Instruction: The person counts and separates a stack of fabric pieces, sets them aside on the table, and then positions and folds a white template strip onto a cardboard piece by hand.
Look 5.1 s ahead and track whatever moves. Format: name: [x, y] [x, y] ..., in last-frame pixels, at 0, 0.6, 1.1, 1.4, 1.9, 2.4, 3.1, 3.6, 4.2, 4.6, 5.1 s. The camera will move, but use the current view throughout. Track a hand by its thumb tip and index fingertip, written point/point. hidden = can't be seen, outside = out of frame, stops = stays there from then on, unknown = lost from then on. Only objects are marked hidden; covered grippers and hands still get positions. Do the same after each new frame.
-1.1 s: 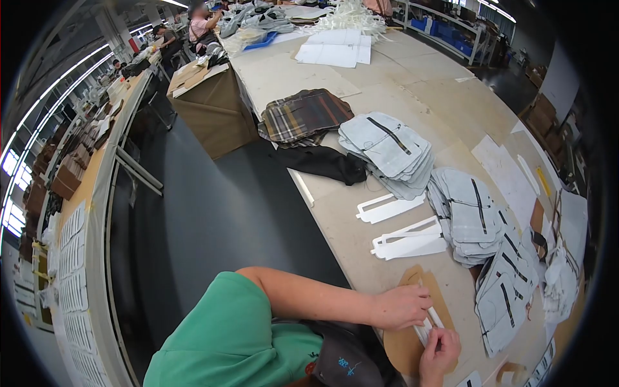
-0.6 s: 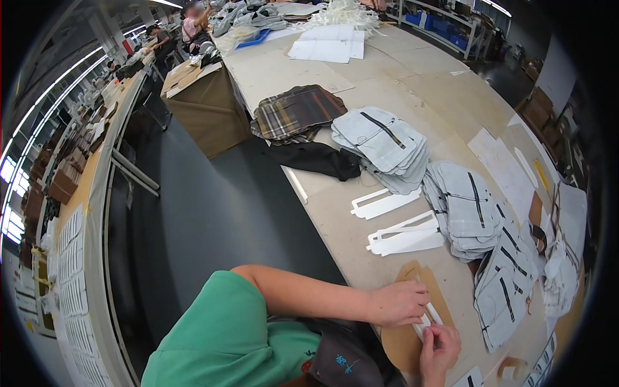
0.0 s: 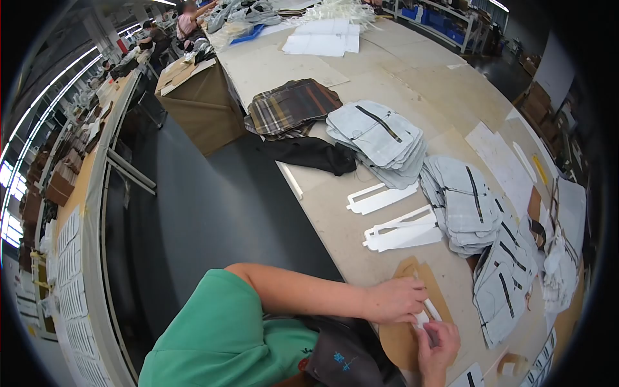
plastic glue bottle: [510, 366] [510, 366] [510, 366] [510, 366] [510, 366] [510, 366] [510, 366] [510, 366] [515, 362] [507, 356] [521, 352]
left hand: [411, 322]/[411, 313] [415, 321]/[413, 314] [412, 318]/[416, 314] [412, 318]/[412, 314] [417, 317]/[437, 292] [417, 316]/[438, 293] [427, 292]/[438, 286] [425, 268]/[426, 272] [426, 267]/[429, 274] stops
right hand: [426, 329]/[430, 328] [430, 326]/[429, 328] [427, 337]/[437, 330] [420, 341]/[432, 331] [421, 342]/[440, 319] [425, 341]/[442, 319] [441, 347]/[451, 335] unknown

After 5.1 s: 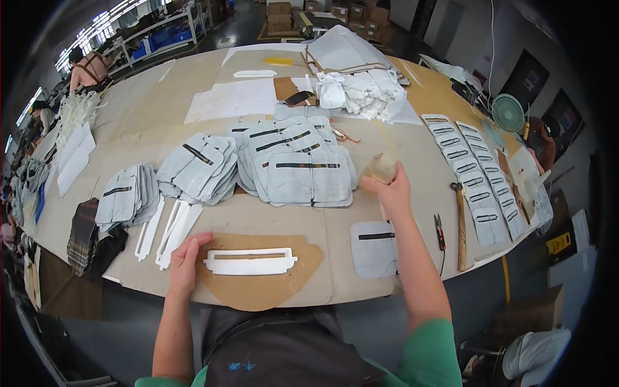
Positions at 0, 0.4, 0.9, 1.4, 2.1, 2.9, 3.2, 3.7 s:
plastic glue bottle: [380, 170] [410, 166] stops
purple-framed eyeglasses: hidden hidden hidden hidden [330, 257] [329, 254] [347, 302] [443, 357]
left hand: [195, 240]/[210, 239] [195, 241]/[210, 241] outside unknown
right hand: [363, 182]/[376, 159] [398, 167]/[418, 159] [519, 276]/[515, 270] unknown

